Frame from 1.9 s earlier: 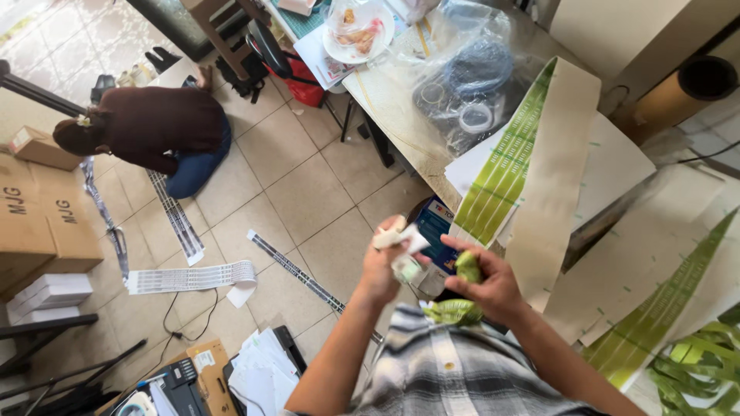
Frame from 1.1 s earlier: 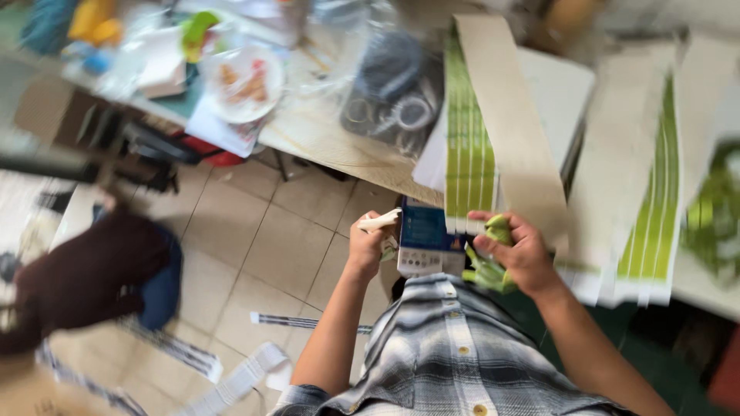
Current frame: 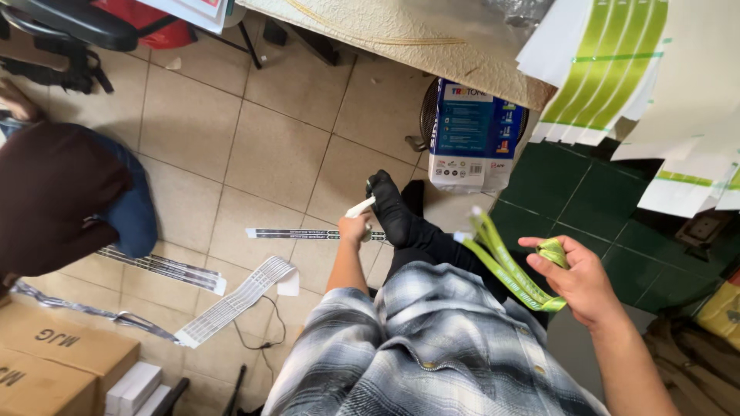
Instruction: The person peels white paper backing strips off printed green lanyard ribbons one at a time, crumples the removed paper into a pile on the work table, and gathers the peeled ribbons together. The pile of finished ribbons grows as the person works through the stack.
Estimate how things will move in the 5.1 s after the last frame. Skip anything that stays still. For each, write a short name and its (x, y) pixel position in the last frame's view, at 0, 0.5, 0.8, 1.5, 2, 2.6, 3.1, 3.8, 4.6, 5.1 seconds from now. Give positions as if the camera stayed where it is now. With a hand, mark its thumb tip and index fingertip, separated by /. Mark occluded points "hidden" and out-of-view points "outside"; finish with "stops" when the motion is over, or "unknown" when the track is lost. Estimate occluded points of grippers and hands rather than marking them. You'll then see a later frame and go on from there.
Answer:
crumpled white backing paper: (360, 208) (367, 192) (380, 191) (506, 230) (526, 211) (631, 168) (697, 154) hidden hidden hidden
bundle of green lanyard ribbons: (543, 272) (551, 283) (533, 286) (572, 258) (580, 257) (725, 263) outside outside outside outside
left hand: (374, 205)/(367, 204) (378, 193)/(369, 190) (381, 192)/(373, 194) (503, 230)/(509, 218) (546, 214)/(538, 199) (620, 158)/(605, 167) (697, 127)/(694, 127) outside outside/(736, 31) (723, 35)/outside
right hand: (536, 258)/(541, 257) (544, 270)/(549, 269) (527, 278)/(528, 274) (540, 261)/(561, 239) (562, 255)/(569, 239) (693, 270)/(717, 245) outside outside outside outside

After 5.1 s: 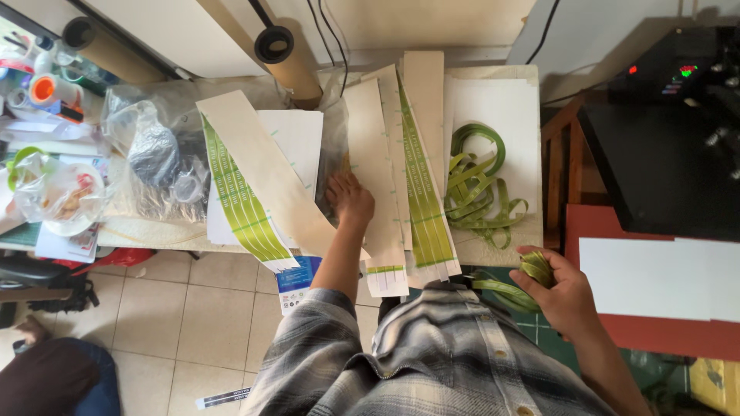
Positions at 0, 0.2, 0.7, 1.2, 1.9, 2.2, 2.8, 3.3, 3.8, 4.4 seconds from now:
bundle of green lanyard ribbons: (532, 273) (525, 274) (514, 261) (501, 258) (507, 250) (503, 242) (516, 246) (506, 245) (525, 234) (481, 277)
left hand: (363, 187)/(344, 166) (361, 187)/(348, 157) (362, 188)/(353, 164) (353, 173)/(356, 160) (366, 174)/(352, 163) (502, 282)/(510, 212) (501, 269)/(511, 226) (473, 253)/(494, 231) (518, 256)/(511, 231) (457, 300)/(466, 308)
right hand: (514, 275)/(519, 253) (505, 286)/(514, 250) (504, 268)/(507, 242) (490, 265)/(490, 240) (494, 258)/(497, 231) (493, 255)/(488, 229) (515, 253)/(511, 238) (506, 260)/(512, 249) (535, 257)/(530, 250) (470, 140)/(483, 125)

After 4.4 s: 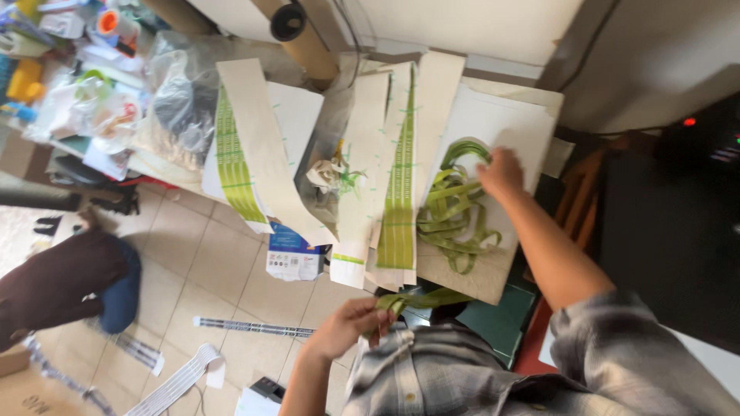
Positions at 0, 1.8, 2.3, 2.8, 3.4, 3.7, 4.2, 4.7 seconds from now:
bundle of green lanyard ribbons: (428, 298) hidden (445, 343) (468, 368) (484, 357) (483, 334) (491, 341) (494, 352)
loose green lanyard ribbons: (457, 220) (457, 220) (457, 220) (457, 220) (457, 220) (457, 220) (459, 237) (457, 243)
left hand: (387, 313)/(395, 322) (355, 302)/(374, 308) (441, 370)/(451, 360) (456, 400)/(450, 387) (482, 380)/(476, 353) (471, 342)/(465, 311) (491, 265)/(472, 243) (490, 242)/(472, 238)

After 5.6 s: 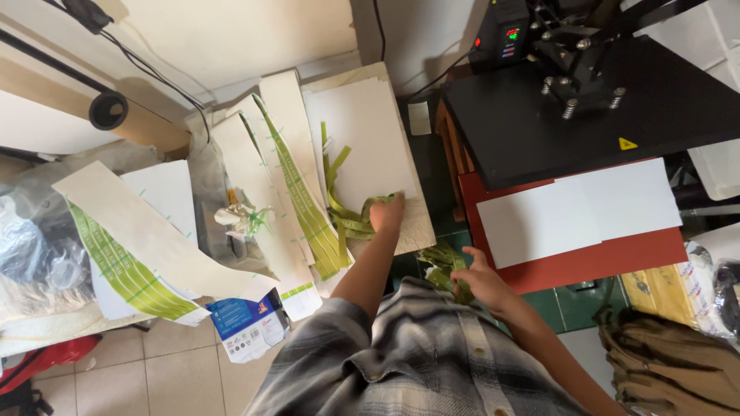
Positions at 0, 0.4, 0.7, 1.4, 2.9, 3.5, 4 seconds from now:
bundle of green lanyard ribbons: (451, 270) (454, 270) (439, 260) (423, 233) (430, 243) (438, 233) (431, 200)
loose green lanyard ribbons: (364, 215) (356, 172) (340, 157) (424, 245) hidden hidden hidden
left hand: (404, 192)/(395, 203) (378, 159)/(381, 164) (334, 167)/(343, 158) (416, 225)/(424, 218) (422, 263)/(416, 218) (435, 252)/(446, 225) (417, 218)/(415, 201)
right hand: (454, 273)/(463, 249) (449, 266)/(452, 243) (438, 228)/(426, 221) (439, 193)/(417, 179) (434, 236)/(430, 184) (445, 266)/(438, 209) (433, 218)/(430, 197)

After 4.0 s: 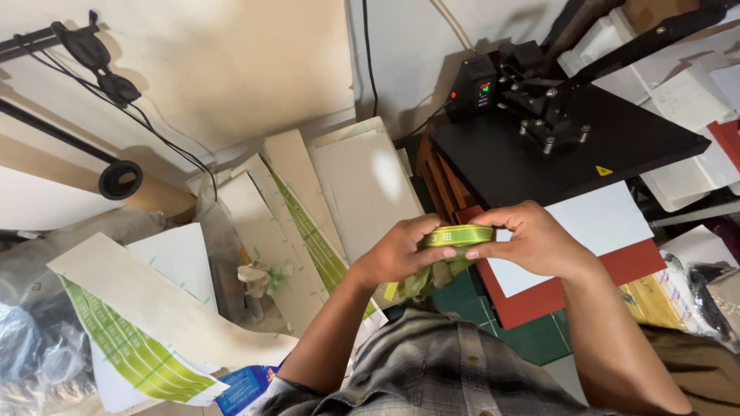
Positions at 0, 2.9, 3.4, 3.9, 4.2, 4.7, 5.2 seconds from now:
bundle of green lanyard ribbons: (458, 237) (365, 220) stops
paper-backed green ribbon sheet: (310, 220) (310, 220) (310, 220) (314, 224) (309, 233) (344, 213) (372, 236)
left hand: (456, 255)/(449, 239) (329, 296)/(301, 291) (335, 297)/(332, 291) (373, 298)/(367, 288) (360, 273)/(367, 260) (432, 273)/(444, 250) (347, 239)/(369, 234)

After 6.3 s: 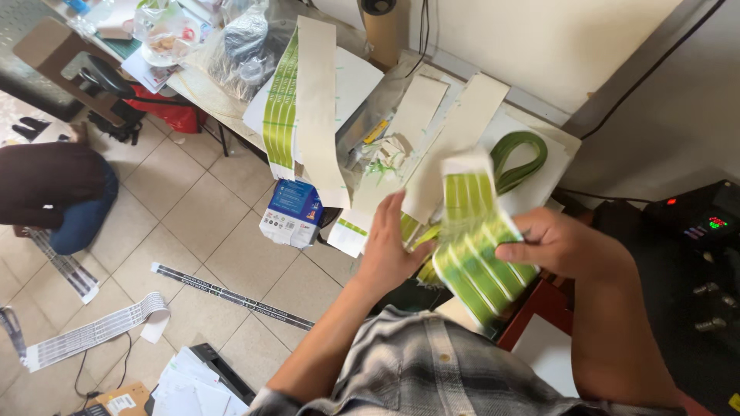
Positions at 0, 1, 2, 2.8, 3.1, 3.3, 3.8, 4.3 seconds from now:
paper-backed green ribbon sheet: (480, 243) (339, 254) (363, 242) (390, 196) (407, 197) (416, 204) (442, 203) (441, 192)
left hand: (426, 247)/(408, 194) (387, 252)/(386, 253) (372, 236)/(377, 228) (393, 238)/(382, 214) (401, 239)/(397, 226) (400, 227)/(397, 224) (357, 188)/(369, 183) (412, 243)/(419, 222)
right hand: (503, 251)/(485, 247) (393, 275)/(398, 264) (416, 237)/(411, 245) (430, 191)/(410, 179) (425, 211)/(422, 200) (438, 210)/(435, 202) (486, 204)/(472, 182) (454, 196)/(450, 185)

